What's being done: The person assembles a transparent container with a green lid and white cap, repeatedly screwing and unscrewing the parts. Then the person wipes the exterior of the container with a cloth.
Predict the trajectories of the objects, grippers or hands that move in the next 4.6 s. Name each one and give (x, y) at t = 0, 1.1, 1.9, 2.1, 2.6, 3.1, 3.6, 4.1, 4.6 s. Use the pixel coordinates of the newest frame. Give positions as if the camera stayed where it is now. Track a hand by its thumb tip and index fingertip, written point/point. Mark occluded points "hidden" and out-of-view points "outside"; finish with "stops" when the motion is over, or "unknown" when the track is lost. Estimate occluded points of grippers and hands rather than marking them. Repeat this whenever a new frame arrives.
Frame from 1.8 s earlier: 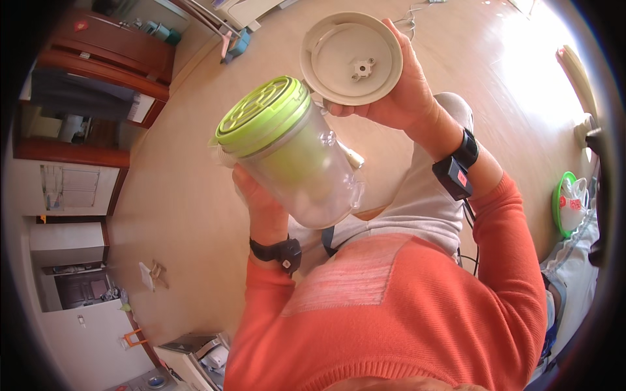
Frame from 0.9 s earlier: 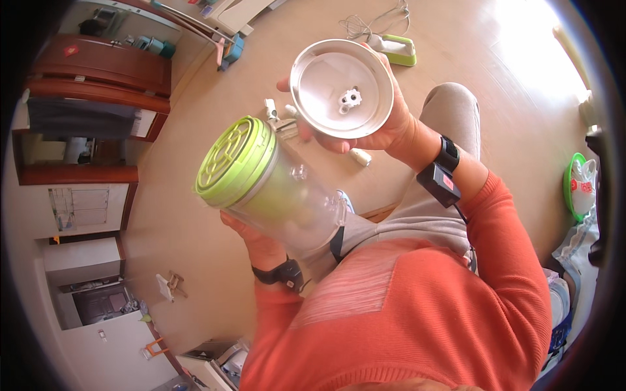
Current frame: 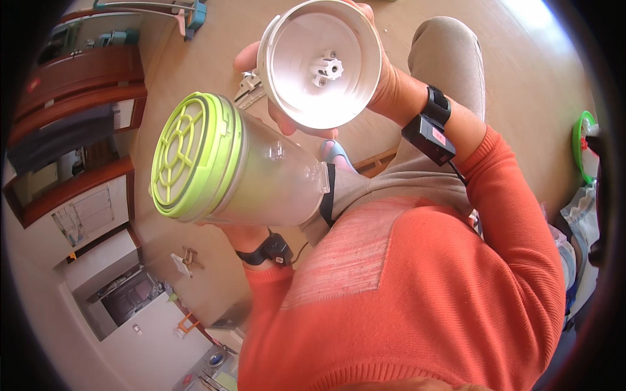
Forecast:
transparent dust container with green filter lid: (240, 168) (256, 156) hidden hidden hidden hidden (216, 194) (225, 180) (234, 172)
round white cap: (321, 65) (297, 29) (295, 26) (293, 34) (296, 45) (237, 81) (220, 79) (238, 81) (249, 82)
left hand: (222, 236)/(203, 175) (208, 185)/(217, 138) unknown
right hand: (349, 1)/(267, 38) outside outside/(298, 1) outside/(296, 4) (323, 55)/(323, 9) (301, 14)/(221, 48) (264, 21)/(190, 59) (305, 25)/(233, 55) (299, 45)/(262, 63)

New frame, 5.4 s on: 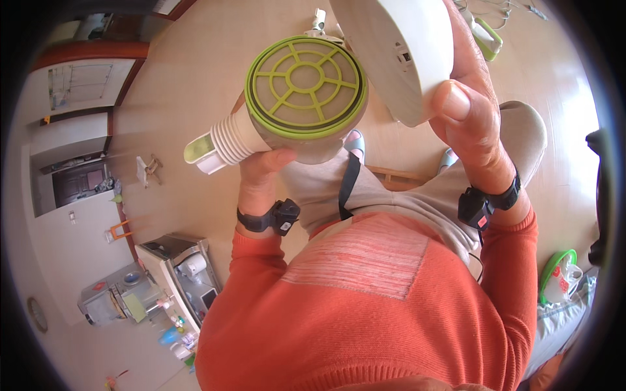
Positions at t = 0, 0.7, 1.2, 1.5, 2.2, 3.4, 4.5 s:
transparent dust container with green filter lid: (303, 103) (325, 82) (332, 93) (332, 93) (337, 98) (402, 208) (395, 210)
round white cap: (401, 51) (374, 26) (371, 34) (369, 36) (372, 45) (451, 196) (445, 200)
left hand: (291, 152)/(259, 79) (333, 111)/(304, 46) (349, 110)/(317, 50) (349, 110)/(318, 52) (355, 114)/(325, 54) (409, 222)/(443, 178) (407, 222)/(426, 200)
right hand: (473, 110)/outside (374, 53)/outside (372, 61)/outside (370, 63)/outside (371, 88)/(364, 2) (433, 227)/(442, 156) (443, 205)/(432, 163)

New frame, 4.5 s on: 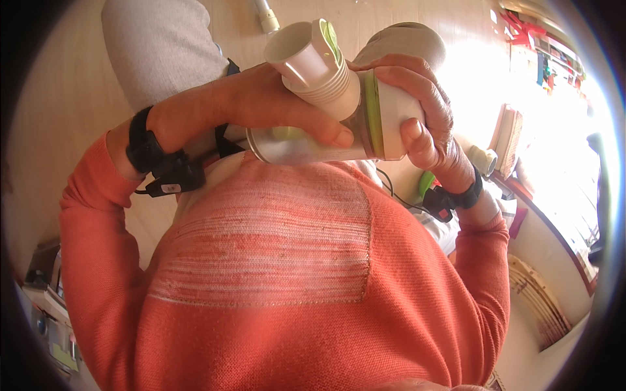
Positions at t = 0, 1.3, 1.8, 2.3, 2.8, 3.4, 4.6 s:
transparent dust container with green filter lid: (313, 127) (322, 107) (316, 117) (325, 62) (325, 75) (317, 90) (319, 90)
round white cap: (401, 115) (406, 75) (402, 93) (411, 74) (407, 79) (397, 81) (434, 82)
left hand: (342, 142)/(354, 113) (353, 123)/(359, 65) (351, 140)/(363, 78) (336, 114)/(372, 12) (340, 123)/(374, 29) (339, 134)/(356, 48) (332, 101)/(363, 43)
right hand: (404, 121)/(378, 69) (386, 138)/(412, 25) (374, 146)/(390, 41) (377, 165)/(441, 12) (359, 122)/(413, 28) (361, 108)/(397, 43) (411, 161)/(414, 8)

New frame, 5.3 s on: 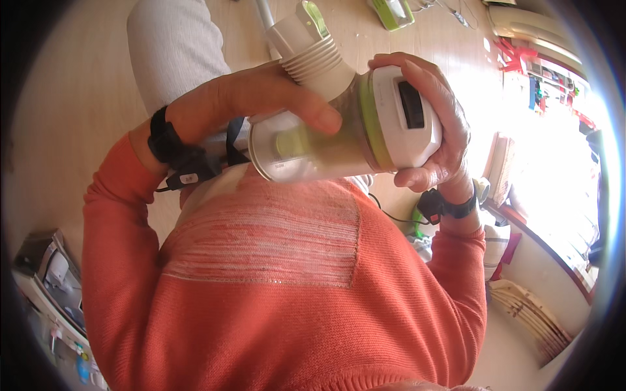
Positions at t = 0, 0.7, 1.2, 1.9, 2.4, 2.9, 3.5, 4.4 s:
transparent dust container with green filter lid: (319, 135) (319, 135) (316, 143) (318, 146) (319, 148) (319, 137) (323, 134) (327, 142)
left hand: (329, 127)/(357, 95) (338, 125)/(362, 99) (343, 145)/(361, 118) (341, 145)/(352, 111) (343, 160)/(354, 113) (343, 156)/(357, 97) (347, 155)/(361, 97) (353, 181)/(362, 113)
right hand: (390, 195)/(398, 61) (388, 156)/(393, 58) (388, 173)/(392, 78) (393, 150)/(385, 72) (396, 135)/(388, 73) (396, 145)/(390, 69) (402, 140)/(395, 67) (397, 133)/(389, 74)

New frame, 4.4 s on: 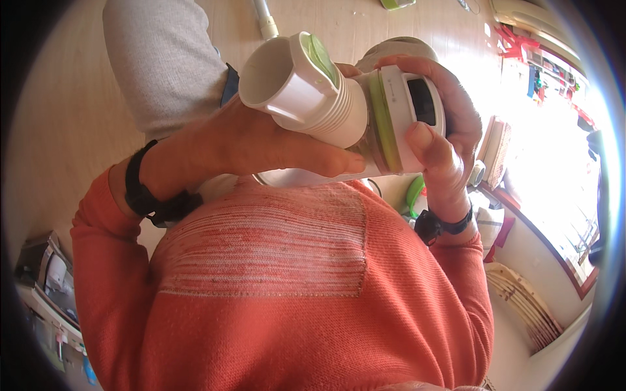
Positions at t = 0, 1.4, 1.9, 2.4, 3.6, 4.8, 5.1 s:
transparent dust container with green filter lid: (328, 137) (318, 130) (318, 128) (300, 130) (311, 130) (326, 81) (343, 106)
round white cap: (414, 115) (398, 100) (404, 103) (386, 106) (391, 97) outside (410, 1)
left hand: (357, 183)/(367, 104) (348, 148)/(347, 94) (346, 147)/(358, 91) (310, 140)/(345, 91) (344, 136)/(340, 104) (348, 8)/(387, 55) (377, 49)/(397, 85)
right hand: (409, 132)/(399, 62) (404, 101)/(387, 56) (378, 118)/(395, 51) (377, 177)/(365, 54) (374, 106)/(375, 54) outside (455, 8)/outside

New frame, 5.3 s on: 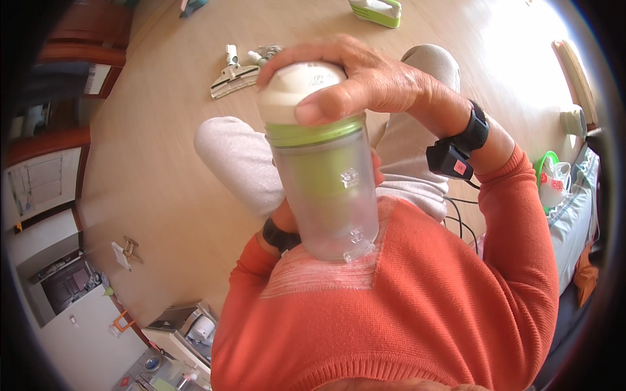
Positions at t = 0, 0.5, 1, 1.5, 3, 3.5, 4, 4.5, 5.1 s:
transparent dust container with green filter lid: (326, 184) (327, 184) (325, 201) (321, 195) (320, 150) (318, 154) (315, 155) (317, 157) (320, 174)
round white cap: (307, 94) (314, 96) (308, 119) (309, 107) (320, 50) (318, 55) (323, 58) (326, 59) (327, 74)
left hand: (307, 143)/(358, 132) (307, 134)/(358, 129) (291, 146)/(352, 136) (298, 138)/(350, 144) (257, 115)/(345, 114) (254, 113)/(350, 120) (253, 115)/(344, 121) (261, 114)/(349, 126) (266, 118)/(356, 135)
right hand: (304, 118)/(270, 83) (310, 104)/(279, 93) (294, 137)/(267, 107) (296, 57)/(261, 99) (309, 16)/(273, 47) (301, 33)/(277, 65) (293, 36)/(283, 70) (292, 31)/(288, 63) (311, 43)/(284, 68)

